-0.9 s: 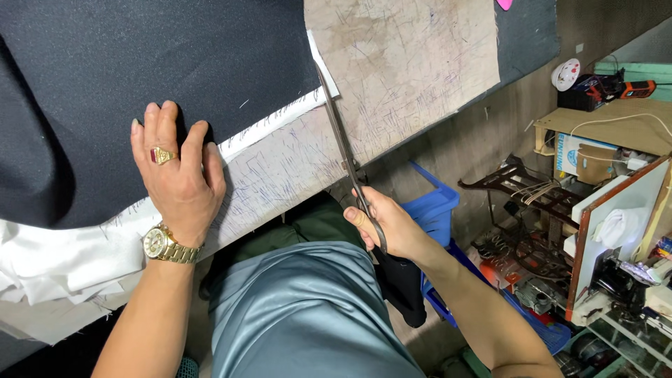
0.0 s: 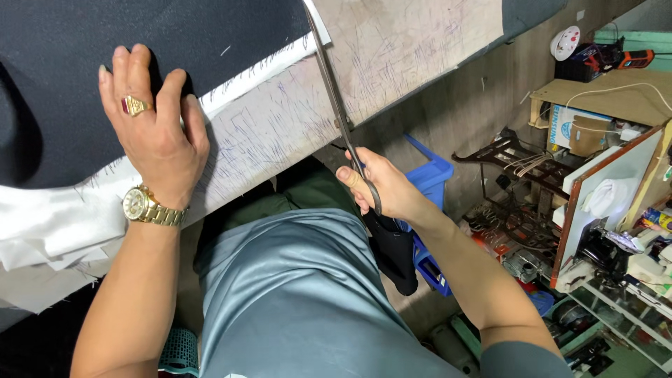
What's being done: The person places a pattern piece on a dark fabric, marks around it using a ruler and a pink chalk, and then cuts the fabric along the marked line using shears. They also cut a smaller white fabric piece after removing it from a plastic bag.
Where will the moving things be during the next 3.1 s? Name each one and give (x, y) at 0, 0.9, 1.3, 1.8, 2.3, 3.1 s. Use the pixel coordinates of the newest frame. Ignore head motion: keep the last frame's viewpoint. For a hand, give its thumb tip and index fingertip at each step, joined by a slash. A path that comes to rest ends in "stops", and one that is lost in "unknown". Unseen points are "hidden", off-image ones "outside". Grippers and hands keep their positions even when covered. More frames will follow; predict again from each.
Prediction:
large metal tailor's shears: (342, 121) (338, 116) (335, 115) (330, 110) (330, 108) (342, 103)
right hand: (339, 171)/(343, 169) (332, 165)/(338, 162) (326, 162)/(335, 162) (316, 157)/(327, 154) (314, 158)/(323, 153) (327, 146)/(319, 144)

